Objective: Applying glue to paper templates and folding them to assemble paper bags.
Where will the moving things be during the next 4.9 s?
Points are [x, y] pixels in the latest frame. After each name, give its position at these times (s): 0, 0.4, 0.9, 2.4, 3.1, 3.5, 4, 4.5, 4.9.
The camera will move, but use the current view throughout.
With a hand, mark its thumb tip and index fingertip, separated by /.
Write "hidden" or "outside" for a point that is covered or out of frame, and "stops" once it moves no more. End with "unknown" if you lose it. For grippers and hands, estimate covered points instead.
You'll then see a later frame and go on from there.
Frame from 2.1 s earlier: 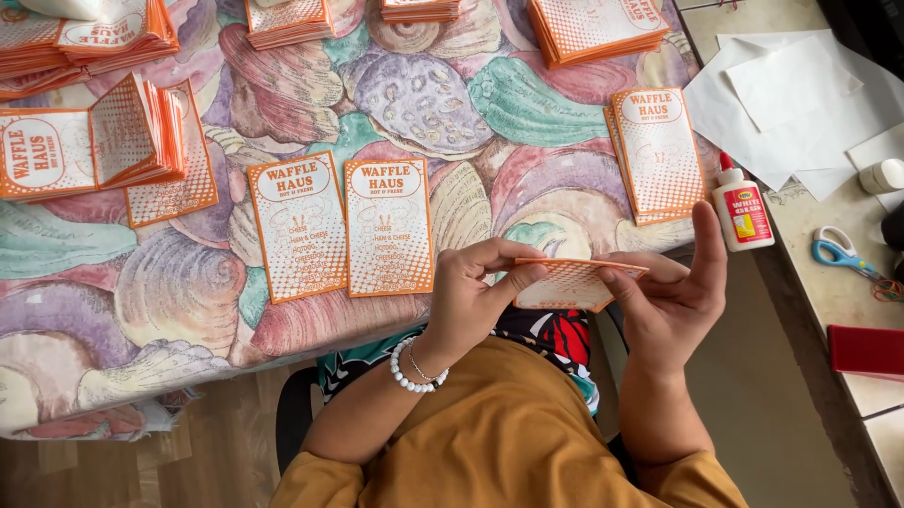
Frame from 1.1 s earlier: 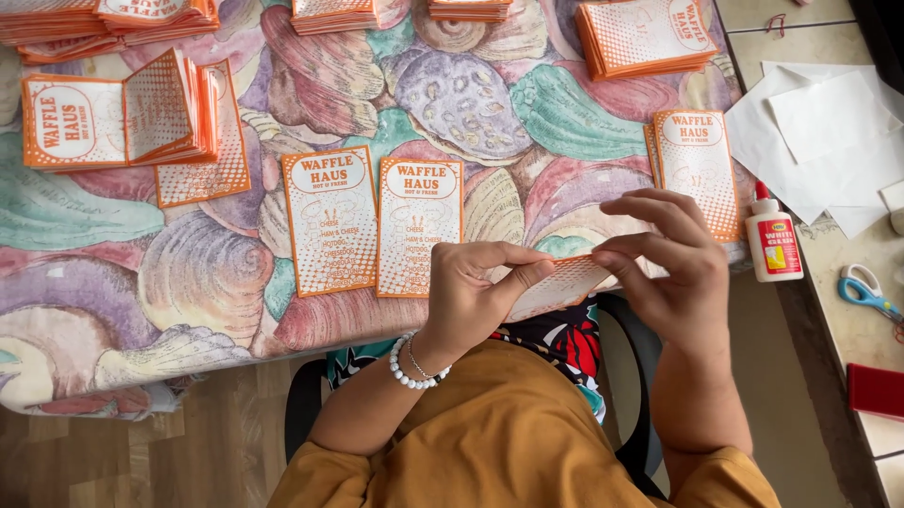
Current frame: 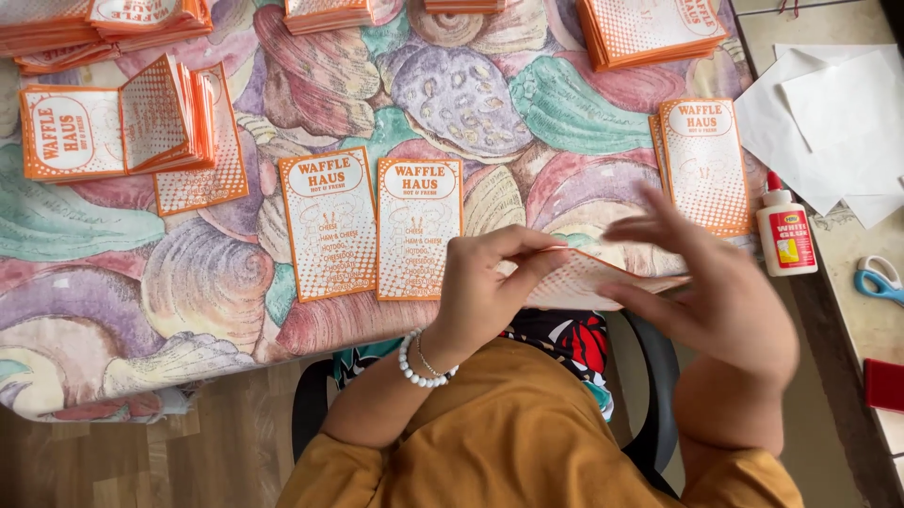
orange and white Waffle Haus paper bag: [582, 279] [590, 271] [598, 269] [601, 256] [558, 267] [525, 249] [489, 246] [570, 324] [696, 177]
left hand: [562, 253]/[558, 246] [510, 244]/[506, 242] [506, 248]/[505, 245] [525, 241]/[524, 241] [518, 238]/[526, 244] [474, 219]/[487, 226] [431, 225]/[447, 230] [448, 263]/[470, 277] [535, 276]/[494, 210]
right hand: [612, 295]/[656, 183] [661, 244]/[716, 191] [680, 246]/[750, 201] [697, 232]/[759, 184] [629, 228]/[623, 240] [564, 236]/[573, 200] [682, 192]/[666, 210] [598, 343]/[570, 274] [722, 193]/[747, 166]

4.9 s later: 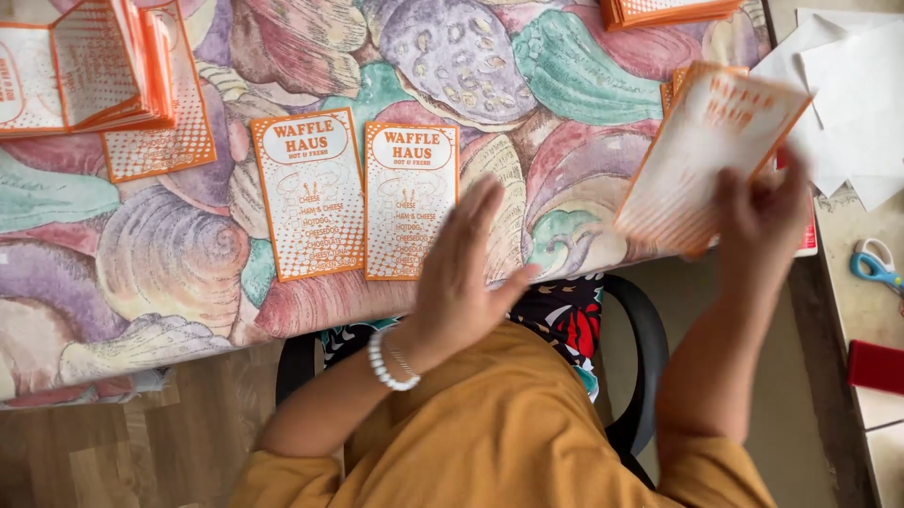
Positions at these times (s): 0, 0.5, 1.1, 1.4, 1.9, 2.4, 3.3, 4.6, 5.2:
orange and white Waffle Haus paper bag: [709, 158] [720, 134] stops
orange and white Waffle Haus paper bag: [411, 202] [425, 194] [502, 182] [531, 184] [560, 137] [561, 136] [537, 142] [552, 164] [535, 166]
white glue bottle with red tip: [805, 233] [805, 233] [805, 233] [805, 233] [805, 233] [805, 233] [805, 233] [875, 250] [620, 252]
left hand: [538, 264]/[498, 191] [464, 274]/[462, 246] [521, 240]/[517, 231] [483, 207]/[467, 188] [563, 212]/[586, 167] [571, 215]/[599, 206] [483, 244]/[491, 233] [494, 241]/[540, 208] [489, 254]/[493, 219]
right hand: [734, 176]/[762, 147] [762, 118]/[833, 59] [543, 250]/[565, 194] [547, 237]/[575, 183] [620, 181]/[636, 144] [585, 219]/[632, 180] [632, 161]/[679, 103] outside/[853, 231] [591, 261]/[629, 247]

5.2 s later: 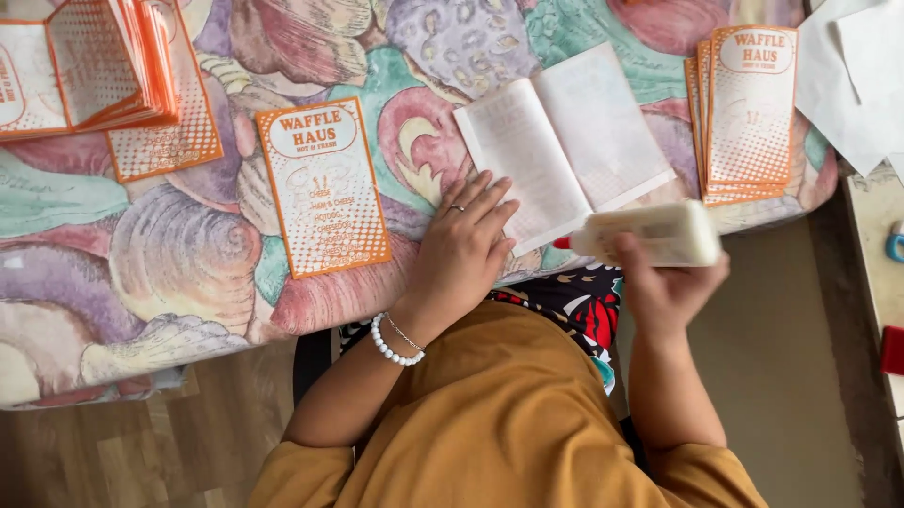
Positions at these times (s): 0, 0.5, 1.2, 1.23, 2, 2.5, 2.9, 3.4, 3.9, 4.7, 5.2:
white glue bottle with red tip: [650, 236] [604, 242] [606, 242] [605, 243] [649, 235] [666, 228] [650, 240] [651, 240] [682, 226] [660, 236] [622, 260]
right hand: [619, 246]/[658, 230] [581, 239]/[606, 231] [593, 240]/[617, 226] [593, 239]/[618, 227] [639, 225]/[685, 244] [660, 214]/[689, 231] [643, 235]/[698, 256] [646, 232]/[698, 247] [679, 210]/[704, 214] [653, 222]/[684, 227] [607, 258]/[668, 279]

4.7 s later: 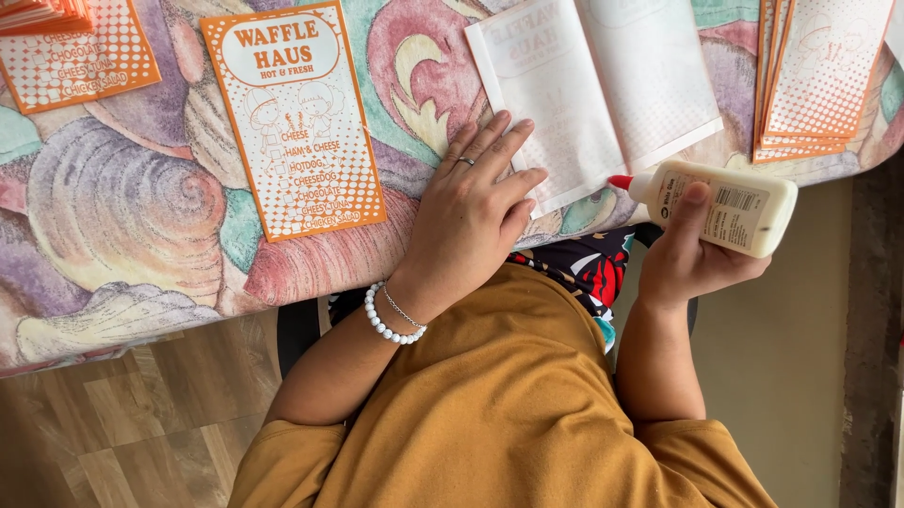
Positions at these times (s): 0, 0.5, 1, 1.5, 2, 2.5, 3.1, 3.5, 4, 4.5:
orange and white Waffle Haus paper bag: [597, 82] [598, 83] [597, 83] [588, 96] [569, 82] [563, 94] [558, 94] stops
white glue bottle with red tip: [715, 206] [657, 229] [679, 225] [857, 257] [856, 219] [699, 205] [623, 223] [635, 226] [605, 235] [672, 224]
left hand: [525, 196]/[545, 178] [526, 196]/[544, 177] [526, 196]/[544, 177] [513, 185]/[549, 165] [528, 197]/[576, 175] [519, 199]/[529, 177] [504, 212]/[513, 181] [492, 210]/[507, 184] stops
right hand: [702, 186]/[737, 193] [634, 223]/[705, 251] [661, 218]/[727, 246] outside [873, 210]/[875, 218] [665, 193]/[686, 205] [576, 215]/[632, 210] [604, 214]/[681, 225] [571, 229]/[657, 253] [640, 211]/[715, 241]

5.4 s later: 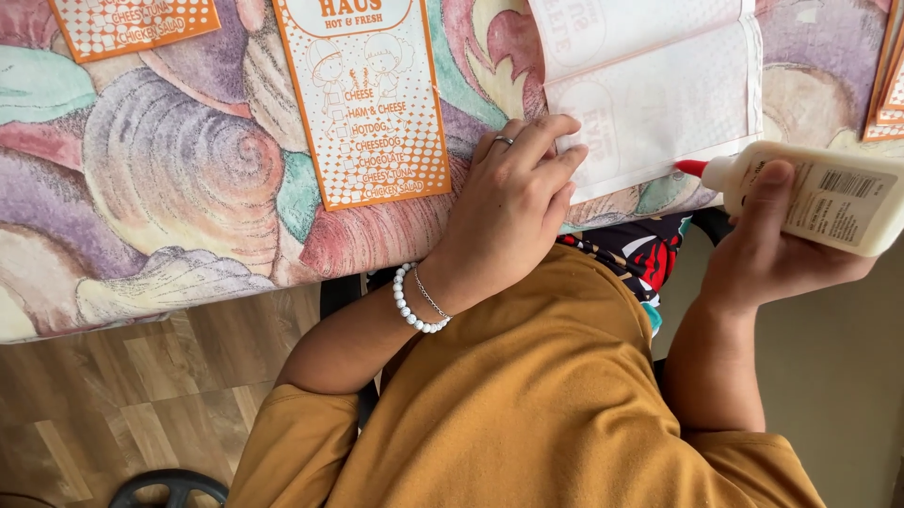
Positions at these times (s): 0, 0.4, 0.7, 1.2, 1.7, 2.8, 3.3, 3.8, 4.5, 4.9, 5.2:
white glue bottle with red tip: [808, 195] [794, 209] [793, 207] [778, 206] [802, 207] [832, 203] [852, 201] [869, 191] [812, 213] outside outside
left hand: [562, 185]/[580, 158] [559, 184]/[580, 158] [562, 184]/[579, 158] [564, 184]/[580, 158] [566, 183]/[581, 157] [567, 182]/[583, 158] [570, 180]/[584, 158] [568, 181]/[583, 159] [568, 179]/[581, 157] [549, 161]/[579, 142] [572, 93]/outside
right hand: [781, 176]/[873, 200] [760, 190]/[851, 227] [757, 190]/[849, 227] [735, 193]/[830, 230] [761, 191]/[854, 229] [800, 186]/[872, 217] [825, 182]/outside [864, 166]/outside [780, 195]/[851, 228] outside outside

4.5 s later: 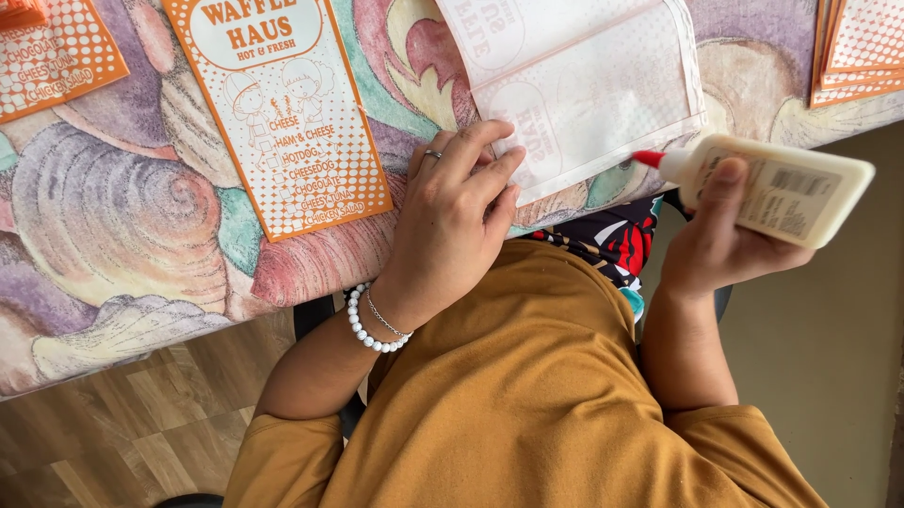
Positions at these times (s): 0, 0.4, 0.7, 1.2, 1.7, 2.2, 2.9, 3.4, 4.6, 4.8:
orange and white Waffle Haus paper bag: [573, 47] [580, 53] [574, 51] [623, 43] [758, 122] [754, 173] [703, 195] [721, 248] [733, 223] [787, 247]
white glue bottle with red tip: [767, 186] outside outside outside outside stops
left hand: [511, 181]/[521, 156] [483, 167]/[510, 145] [507, 91]/outside [529, 60]/outside [545, 160]/[672, 152] [609, 199]/[690, 150] [713, 245]/[676, 104] [704, 212]/[713, 175] [724, 198]/[716, 191] [741, 211]/[745, 202]
right hand: [737, 170]/[810, 197] outside/[902, 155] outside outside outside outside [758, 202]/outside [788, 213]/outside [831, 192]/outside outside

